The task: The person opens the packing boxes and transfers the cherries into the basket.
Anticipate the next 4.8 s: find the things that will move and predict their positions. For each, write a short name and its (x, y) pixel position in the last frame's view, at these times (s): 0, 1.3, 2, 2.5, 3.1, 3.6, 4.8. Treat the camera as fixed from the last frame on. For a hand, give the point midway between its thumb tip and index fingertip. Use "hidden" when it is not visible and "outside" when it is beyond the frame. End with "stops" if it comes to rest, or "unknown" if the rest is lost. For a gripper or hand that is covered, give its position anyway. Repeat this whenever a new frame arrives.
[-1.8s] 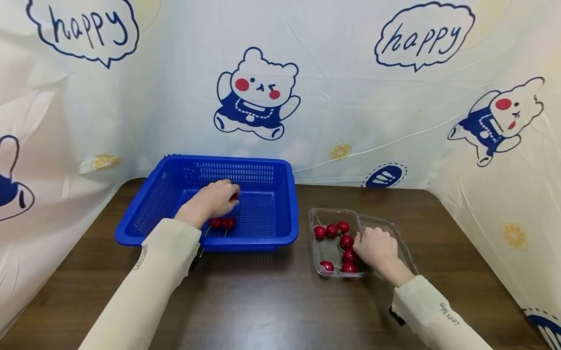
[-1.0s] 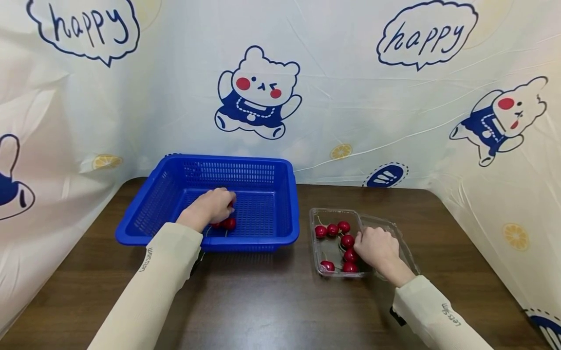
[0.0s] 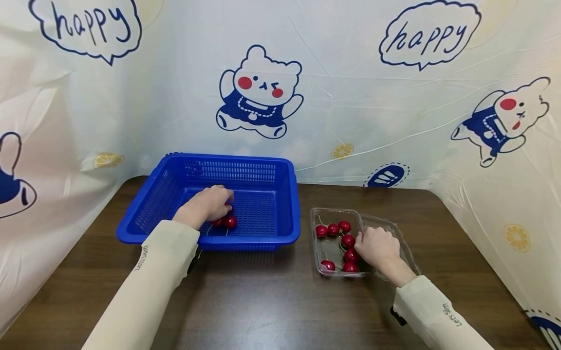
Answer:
left hand: (223, 204) (244, 186) (290, 199) (311, 219) (326, 242) (329, 251) (329, 263)

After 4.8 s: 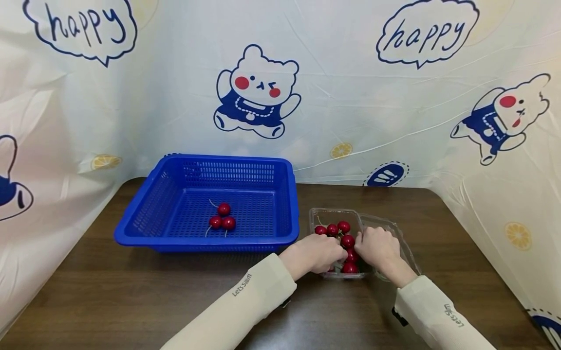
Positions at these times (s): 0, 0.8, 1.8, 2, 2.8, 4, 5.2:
left hand: (327, 263) (325, 267) (326, 259) (326, 259) (325, 260) (331, 258) (331, 238)

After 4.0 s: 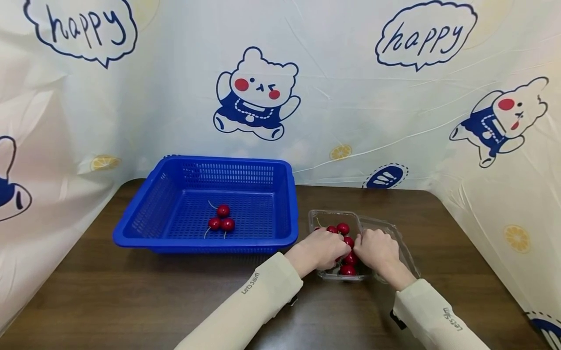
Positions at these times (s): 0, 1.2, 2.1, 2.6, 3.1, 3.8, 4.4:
red cherry: hidden hidden (324, 217) (302, 200) (271, 194) (239, 184) (223, 193)
left hand: (330, 260) (330, 239) (322, 222) (299, 205) (269, 200) (238, 190) (219, 199)

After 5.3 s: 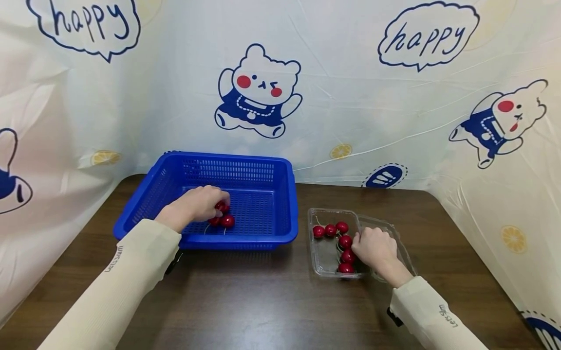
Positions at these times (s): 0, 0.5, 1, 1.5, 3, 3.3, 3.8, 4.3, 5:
left hand: (216, 211) (216, 212) (216, 212) (217, 208) (267, 189) (283, 193) (307, 202) (324, 228) (342, 252)

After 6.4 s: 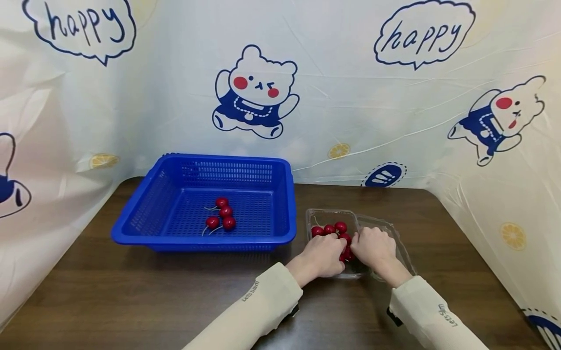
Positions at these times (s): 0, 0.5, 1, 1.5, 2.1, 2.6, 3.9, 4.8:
left hand: (332, 259) (332, 257) (333, 260) (333, 258) (330, 260) (333, 254) (323, 227) (307, 214)

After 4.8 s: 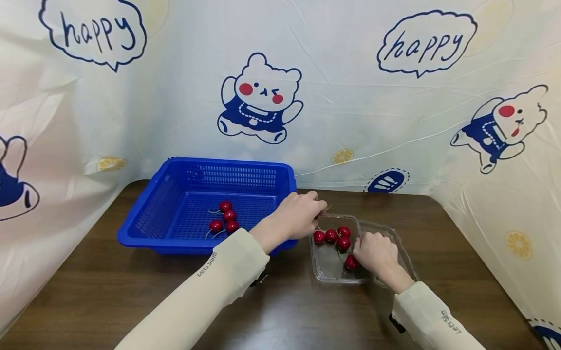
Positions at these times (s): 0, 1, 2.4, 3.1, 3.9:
red cherry: (320, 212) (281, 197) (228, 193) (220, 207) (221, 212)
left hand: (310, 218) (274, 202) (224, 199) (217, 212) (220, 216)

